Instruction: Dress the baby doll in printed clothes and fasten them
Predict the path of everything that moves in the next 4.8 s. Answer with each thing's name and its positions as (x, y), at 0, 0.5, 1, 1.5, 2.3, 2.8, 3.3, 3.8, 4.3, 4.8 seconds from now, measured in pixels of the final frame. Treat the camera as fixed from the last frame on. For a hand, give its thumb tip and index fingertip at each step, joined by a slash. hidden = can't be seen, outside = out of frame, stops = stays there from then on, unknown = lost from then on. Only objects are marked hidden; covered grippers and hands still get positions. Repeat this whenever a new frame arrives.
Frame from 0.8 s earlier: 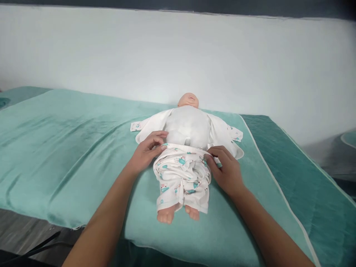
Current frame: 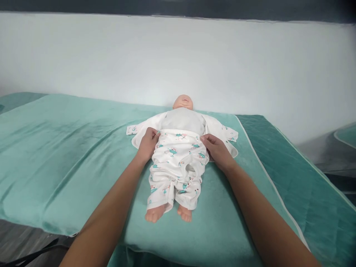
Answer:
white printed baby pants: (178, 169) (179, 170) (179, 168) (177, 168) (180, 168) (184, 167) (181, 165) (182, 166) (184, 167) (185, 169)
left hand: (160, 134)/(158, 136) (169, 138)/(166, 131) (161, 129)/(156, 132) (160, 129)/(158, 128) (169, 130)/(173, 131) (170, 130)/(175, 130) (171, 126)/(177, 131) (171, 128)/(177, 129) (169, 131)/(171, 130) (162, 130)/(166, 127)
right hand: (202, 138)/(202, 144) (201, 141)/(202, 139) (197, 138)/(197, 138) (199, 143)/(203, 149) (206, 138)/(202, 135) (200, 135)/(202, 133) (193, 143)/(194, 130) (199, 139)/(196, 129) (200, 136)/(200, 132) (206, 136)/(204, 132)

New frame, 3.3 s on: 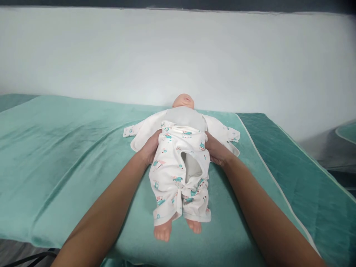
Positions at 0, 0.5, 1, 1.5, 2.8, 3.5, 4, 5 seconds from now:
left hand: (169, 128)/(176, 133) (170, 130)/(176, 131) (167, 133)/(170, 132) (161, 132)/(165, 129) (167, 118)/(165, 121) (166, 122)/(164, 128) (165, 132)/(164, 131) (171, 132)/(173, 132)
right hand: (193, 145)/(194, 131) (199, 142)/(196, 131) (201, 138)/(200, 134) (207, 137)/(204, 133) (196, 119)/(199, 123) (196, 121)/(199, 127) (199, 135)/(201, 135) (194, 135)/(191, 131)

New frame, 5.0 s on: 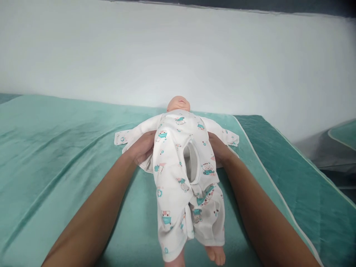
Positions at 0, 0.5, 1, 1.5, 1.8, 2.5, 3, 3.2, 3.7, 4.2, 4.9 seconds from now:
left hand: (168, 138)/(170, 138) (164, 134)/(169, 135) (161, 139)/(166, 137) (160, 148)/(168, 135) (160, 146)/(167, 132) (165, 141)/(169, 133) (170, 137)/(171, 133) (170, 136)/(170, 134) (161, 135)/(164, 131) (158, 125)/(158, 131) (172, 121)/(168, 122)

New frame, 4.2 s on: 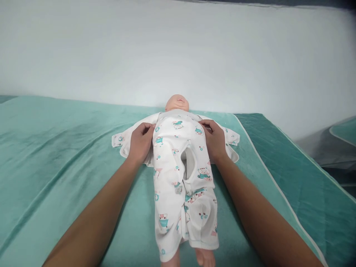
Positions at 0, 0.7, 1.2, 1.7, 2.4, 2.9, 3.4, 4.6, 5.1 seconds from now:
white printed baby pants: (183, 180) (179, 181) (182, 171) (182, 170) (180, 167) (180, 166) (180, 166) (179, 170) (178, 170)
left hand: (156, 125)/(156, 131) (170, 120)/(166, 122) (167, 111)/(161, 114) (166, 114)/(171, 114) (155, 131)/(160, 123) (153, 135)/(157, 128) (160, 134)/(166, 134) (154, 127)/(154, 131) (161, 131)/(157, 136)
right hand: (200, 126)/(198, 125) (188, 125)/(191, 127) (187, 113)/(190, 117) (187, 114)/(183, 115) (199, 134)/(194, 126) unknown

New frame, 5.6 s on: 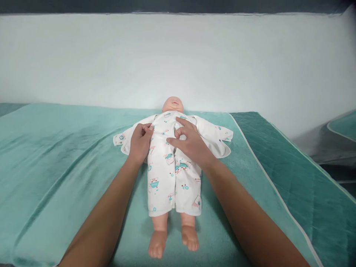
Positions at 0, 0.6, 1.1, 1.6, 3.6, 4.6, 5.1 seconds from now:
left hand: (154, 128)/(149, 134) (166, 135)/(161, 122) (168, 136)/(166, 126) (160, 133)/(159, 135) (151, 139)/(152, 132) (148, 139)/(149, 138) (150, 144)/(150, 149)
right hand: (169, 140)/(178, 143) (169, 132)/(169, 132) (169, 134)/(177, 137) (178, 132)/(174, 127) (173, 205)/(176, 208) (156, 241)/(165, 247) (205, 217)/(194, 207)

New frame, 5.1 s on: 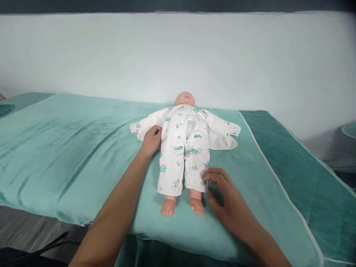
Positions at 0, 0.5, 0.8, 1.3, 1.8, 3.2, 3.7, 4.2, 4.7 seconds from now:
right hand: (211, 190)/(202, 181) (204, 201)/(195, 198) (204, 210)/(197, 210) (208, 150)/(203, 145) (196, 149)/(193, 143) (196, 151)/(192, 145) (215, 142)/(211, 141) (226, 139)/(229, 141) (200, 128)/(201, 136)

